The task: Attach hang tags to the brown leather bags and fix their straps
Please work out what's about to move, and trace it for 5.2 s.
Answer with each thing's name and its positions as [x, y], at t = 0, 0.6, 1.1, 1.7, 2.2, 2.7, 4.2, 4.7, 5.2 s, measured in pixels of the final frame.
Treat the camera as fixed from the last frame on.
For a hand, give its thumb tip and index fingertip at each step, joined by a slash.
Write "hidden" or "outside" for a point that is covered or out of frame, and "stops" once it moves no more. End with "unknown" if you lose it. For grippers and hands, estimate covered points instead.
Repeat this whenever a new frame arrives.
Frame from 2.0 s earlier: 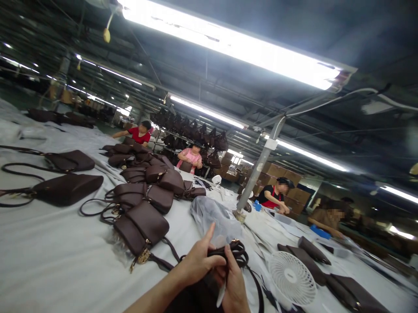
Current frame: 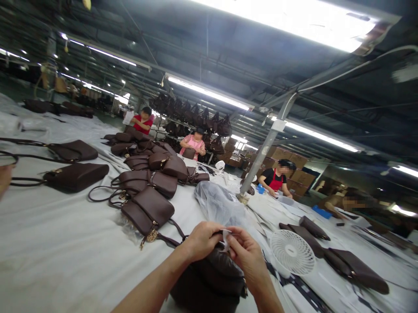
brown leather bag: [209, 283] [210, 287] [211, 284] [214, 283] [210, 282] [219, 287] [206, 264] [204, 273] [210, 261]
white paper strip: [225, 241] [226, 236] [226, 238] [227, 221] [221, 219] [225, 238] hidden hidden hidden
left hand: [222, 237]/[230, 242] [220, 240]/[223, 246] [221, 239]/[221, 245] [228, 241]/[218, 242] [218, 237]/[215, 229] [225, 308]/[220, 283] [214, 302]/[211, 309] [218, 311]/outside [204, 288]/[204, 288]
right hand: [227, 233]/[226, 231] [228, 234]/[229, 237] [225, 230]/[225, 233] [226, 204]/[225, 196] [223, 241]/[224, 240] [224, 258]/[222, 267] [216, 277]/[212, 284] [209, 279]/[206, 284] [201, 264]/[200, 264]

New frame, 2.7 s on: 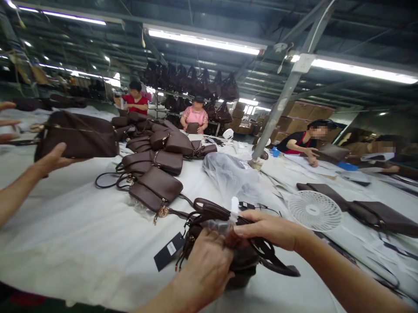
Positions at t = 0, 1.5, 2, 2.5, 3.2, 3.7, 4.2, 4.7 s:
brown leather bag: [232, 259] [217, 234] [217, 241] [221, 232] [230, 249] [220, 246] [221, 243] [224, 242]
left hand: [239, 276]/[233, 252] [229, 268]/[226, 273] [233, 274]/[230, 281] [217, 257]/[217, 257] [233, 218]/[235, 219] [215, 216]/[219, 216] [212, 206]/[214, 210] [209, 210]/[209, 210]
right hand: [234, 234]/[233, 241] [229, 247]/[225, 252] [222, 246]/[220, 251] [212, 236]/[211, 235] [242, 217]/[238, 215] [237, 245]/[234, 235] [241, 244]/[241, 236] [241, 244]/[237, 233]

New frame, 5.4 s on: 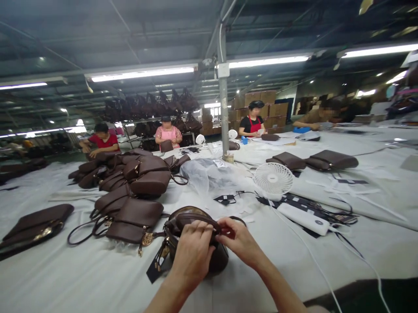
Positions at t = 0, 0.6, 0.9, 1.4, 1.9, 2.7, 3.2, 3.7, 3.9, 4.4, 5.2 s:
brown leather bag: [196, 241] [197, 245] [194, 250] [188, 245] [189, 256] [191, 260] [197, 265] [195, 264] [195, 264] [186, 269] [187, 258]
left hand: [209, 243]/[213, 231] [212, 234]/[212, 231] [210, 231]/[213, 234] [203, 233]/[211, 231] [199, 228]/[204, 228] [175, 226]/[176, 230] [180, 241]/[179, 245] [186, 256]/[187, 232] [188, 256]/[190, 236] [170, 254]/[188, 236] [192, 254]/[196, 232]
right hand: [217, 236]/[216, 229] [217, 229]/[218, 215] [220, 231]/[222, 212] [203, 246]/[206, 219] [206, 240]/[203, 231] [203, 236]/[207, 234] [201, 237]/[197, 232] [194, 230]/[187, 233] [190, 233]/[185, 236] [191, 237]/[183, 239] [182, 234]/[190, 242]

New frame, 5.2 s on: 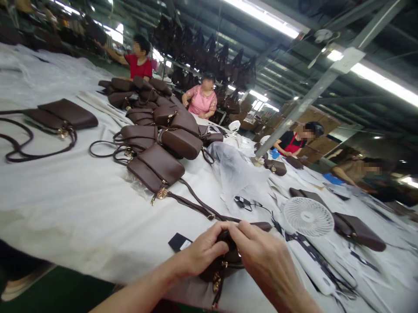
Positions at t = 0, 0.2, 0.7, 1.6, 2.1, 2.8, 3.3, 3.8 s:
brown leather bag: [225, 252] [240, 243] [234, 237] [227, 231] [226, 227] [219, 239] hidden hidden
left hand: [227, 249]/[238, 230] [239, 261]/[248, 245] [256, 274]/[261, 253] [265, 277]/[271, 257] [256, 267]/[250, 230] [247, 254]/[252, 240] [204, 224]/[214, 203] [140, 181]/[142, 177]
right hand: [240, 232]/[233, 239] [257, 255]/[241, 241] [260, 270]/[256, 260] [279, 259]/[275, 270] [266, 252]/[262, 261] [253, 276]/[259, 245] unknown

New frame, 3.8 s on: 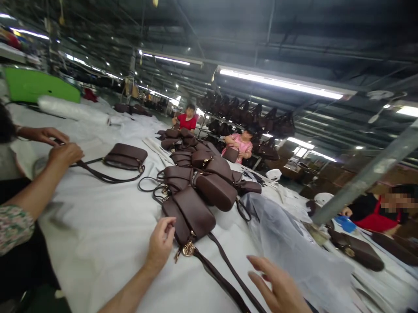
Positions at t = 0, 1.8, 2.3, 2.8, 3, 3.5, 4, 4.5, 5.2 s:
brown leather bag: [189, 216] [189, 216] [189, 216] [189, 216] [189, 216] [189, 216] [189, 216] outside outside
black hang tag: hidden hidden [335, 309] outside outside hidden outside outside outside
left hand: [174, 226]/[177, 221] outside unknown
right hand: [254, 273]/[249, 259] outside outside outside unknown

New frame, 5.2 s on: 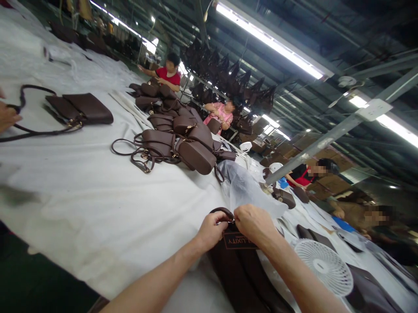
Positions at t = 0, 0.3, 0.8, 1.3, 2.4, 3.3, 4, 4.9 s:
brown leather bag: [247, 274] [247, 275] [246, 279] [245, 276] [245, 275] [245, 276] [248, 278] [244, 258]
black hang tag: [240, 240] [239, 245] [233, 251] [224, 251] [225, 251] [225, 251] [230, 258] [239, 232]
left hand: [226, 226]/[233, 225] [230, 227]/[233, 228] [215, 222]/[218, 228] [225, 223]/[225, 220] [226, 220]/[226, 221] [224, 218]/[225, 218] [223, 220]/[222, 217] [224, 217]/[221, 218]
right hand: [240, 216]/[238, 220] [239, 220]/[238, 224] [237, 223]/[230, 222] [229, 219]/[227, 224] [233, 219]/[231, 225] [233, 217]/[231, 225] [235, 226]/[229, 226] [236, 235]/[227, 230]

